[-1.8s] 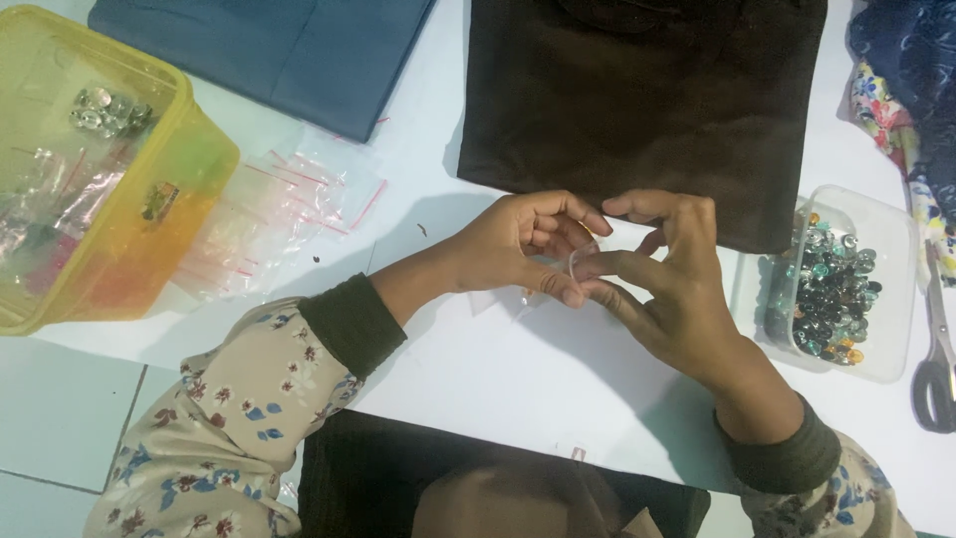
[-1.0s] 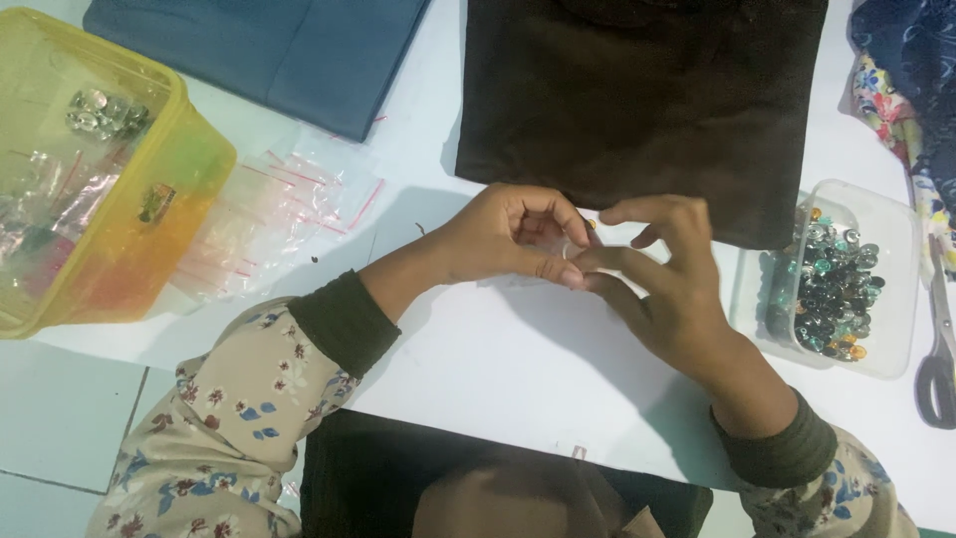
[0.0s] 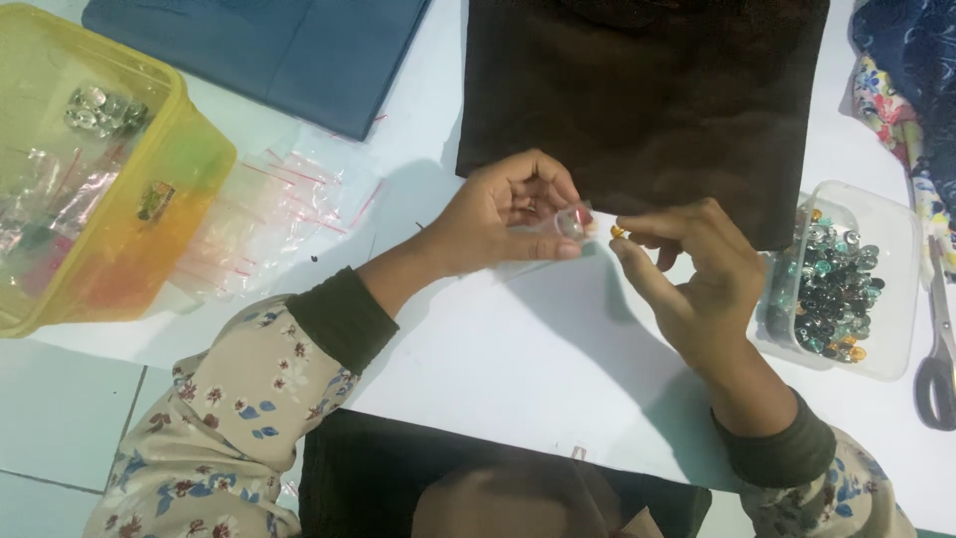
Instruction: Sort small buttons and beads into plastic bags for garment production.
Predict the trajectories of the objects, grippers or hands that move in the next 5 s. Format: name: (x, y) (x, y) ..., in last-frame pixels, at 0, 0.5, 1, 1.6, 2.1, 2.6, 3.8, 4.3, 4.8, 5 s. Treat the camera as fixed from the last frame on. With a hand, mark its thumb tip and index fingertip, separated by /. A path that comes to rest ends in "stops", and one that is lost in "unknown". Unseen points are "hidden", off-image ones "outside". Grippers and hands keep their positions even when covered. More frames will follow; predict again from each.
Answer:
small clear zip bag: (547, 239) (542, 223) (543, 222) (549, 233) (543, 220) (540, 219) (541, 217) (549, 228) (545, 220) (541, 212)
left hand: (578, 255)/(573, 194) (572, 230)/(566, 180) (574, 232)/(565, 178) (580, 248)/(574, 184) (572, 227)/(565, 165) (570, 226)/(564, 167) (570, 223)/(564, 162) (579, 235)/(573, 173) (576, 228)/(569, 166) (568, 218)/(559, 158)
right hand: (610, 243)/(623, 220) (582, 242)/(580, 232) (562, 258)/(560, 252) (606, 231)/(604, 230) (588, 241)/(581, 233) (586, 244)/(587, 239) (569, 245)/(558, 243) (621, 220)/(610, 222) (606, 216)/(604, 209) (583, 228)/(582, 218)

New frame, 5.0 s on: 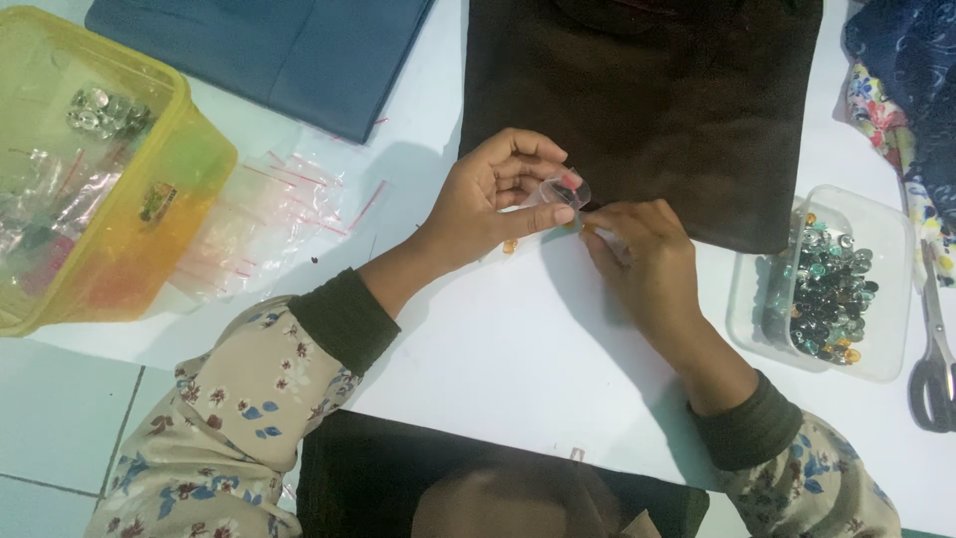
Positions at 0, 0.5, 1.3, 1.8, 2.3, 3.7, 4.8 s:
small clear zip bag: (542, 212) (543, 214) (543, 210) (544, 210) (560, 241) (541, 240) (28, 192)
orange button: (589, 226) (610, 214) hidden hidden hidden hidden hidden
left hand: (569, 218)/(560, 159) (571, 221)/(562, 164) (570, 213)/(559, 156) (568, 210)/(558, 155) (589, 258)/(590, 192) (538, 206)/(550, 204) outside
right hand: (583, 229)/(582, 219) (609, 214)/(608, 205) (580, 233)/(572, 225) (588, 227)/(581, 225) (594, 230)/(593, 220) (588, 210)/(601, 186) (48, 162)/outside

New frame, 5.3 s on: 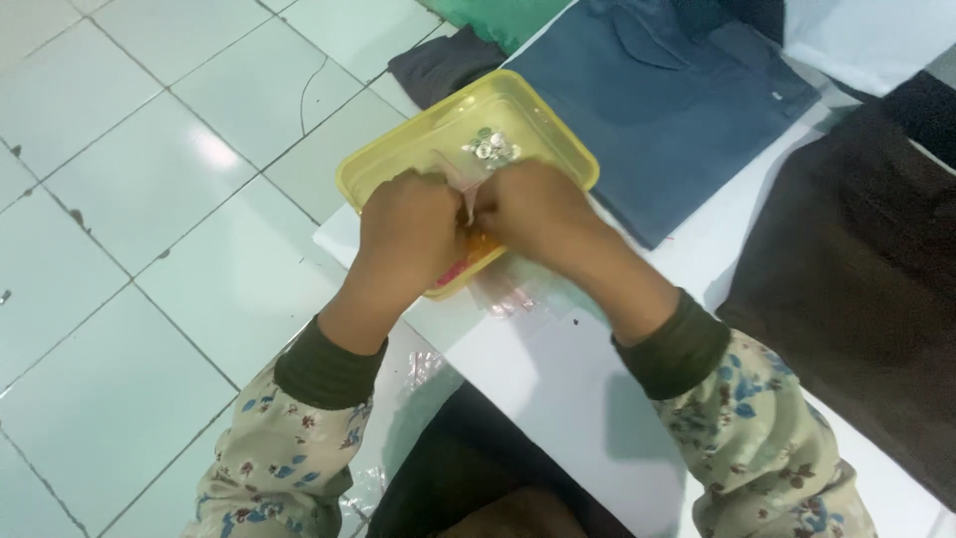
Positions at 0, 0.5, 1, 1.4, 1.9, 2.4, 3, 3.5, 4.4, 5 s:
teal button: hidden hidden hidden hidden hidden hidden hidden (818, 444) (776, 395) (772, 391)
teal button: hidden hidden hidden hidden hidden hidden outside (856, 462) (784, 400) (780, 398)
left hand: (461, 231)/(447, 226) (567, 287)/(582, 274) outside outside outside outside outside (853, 465)/(879, 458) (812, 420)/(848, 411) outside
right hand: (480, 222)/(483, 223) (601, 283)/(610, 273) outside outside outside outside outside (904, 489)/(917, 480) (835, 433)/(844, 424) outside

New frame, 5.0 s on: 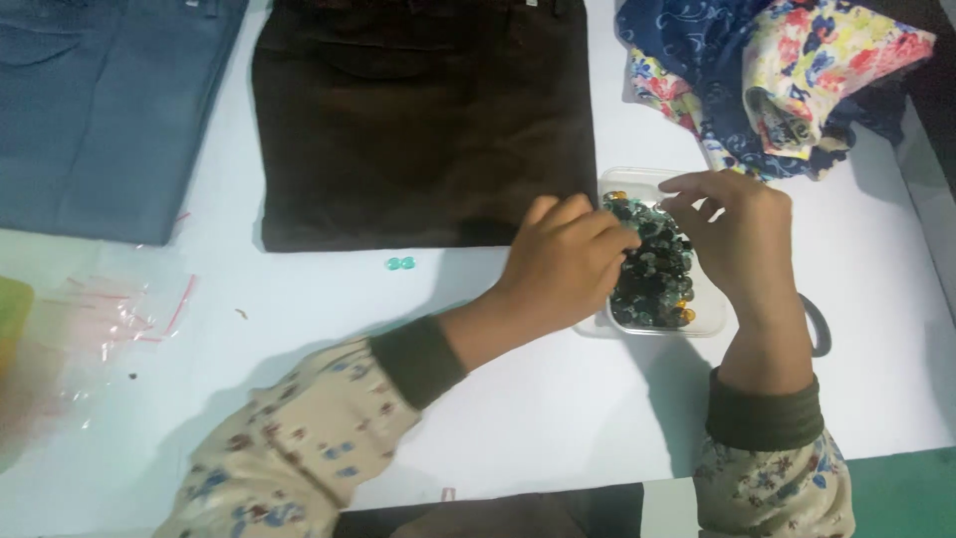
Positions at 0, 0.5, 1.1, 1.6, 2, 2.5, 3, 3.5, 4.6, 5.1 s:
left hand: (614, 247)/(632, 247) (625, 230)/(626, 225) (633, 223)/(628, 224) (637, 221)/(637, 221) (633, 217)/(633, 218) (633, 223)/(633, 223) (642, 219)/(651, 213) (493, 283)/(488, 266) (397, 295)/(385, 289) (596, 272)/(616, 277)
right hand: (672, 204)/(663, 192) (672, 216)/(659, 204) (679, 220)/(662, 209) (678, 221)/(660, 210) (678, 218)/(662, 202) (673, 230)/(662, 215) (679, 198)/(675, 185) (532, 262)/(533, 248) (422, 281)/(414, 281) (657, 208)/(649, 205)

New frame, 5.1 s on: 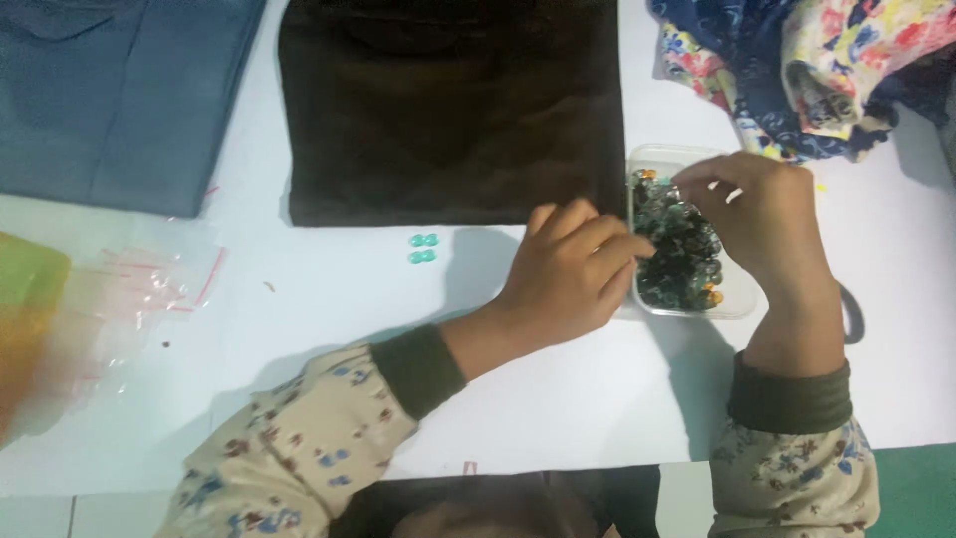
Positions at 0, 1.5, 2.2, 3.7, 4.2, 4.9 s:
teal button: hidden hidden (676, 168) (430, 274) stops
left hand: (624, 250)/(645, 255) (659, 206)/(665, 204) (640, 190)/(639, 184) (406, 281)/(406, 273) (497, 279)/(499, 282) (655, 195)/(659, 197)
right hand: (687, 187)/(679, 184) (682, 215)/(680, 208) (674, 173)/(685, 163) (440, 277)/(436, 270) (519, 266)/(514, 251) (680, 220)/(675, 209)

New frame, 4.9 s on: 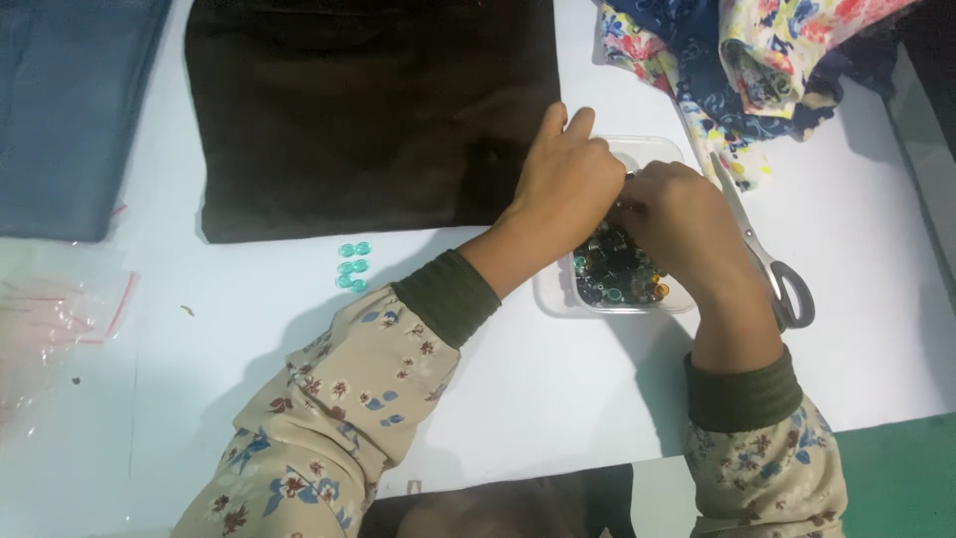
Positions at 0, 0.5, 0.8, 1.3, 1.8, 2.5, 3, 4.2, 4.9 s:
small clear zip bag: hidden hidden hidden hidden hidden hidden hidden outside (225, 235)
teal button: hidden hidden hidden (510, 219) (336, 307) (331, 300) stops
teal button: hidden hidden hidden (598, 172) (371, 300) (345, 299) stops
left hand: (593, 186)/(596, 189) (591, 176)/(597, 181) (586, 182)/(597, 184) (498, 223)/(511, 216) (319, 318)/(308, 307) (268, 326)/(244, 324) outside outside (200, 212)/(201, 205)
right hand: (620, 212)/(614, 200) (630, 210)/(622, 206) (621, 217)/(620, 200) (601, 176)/(603, 171) (368, 305)/(367, 295) (307, 354)/(316, 351) outside outside (245, 202)/(225, 126)

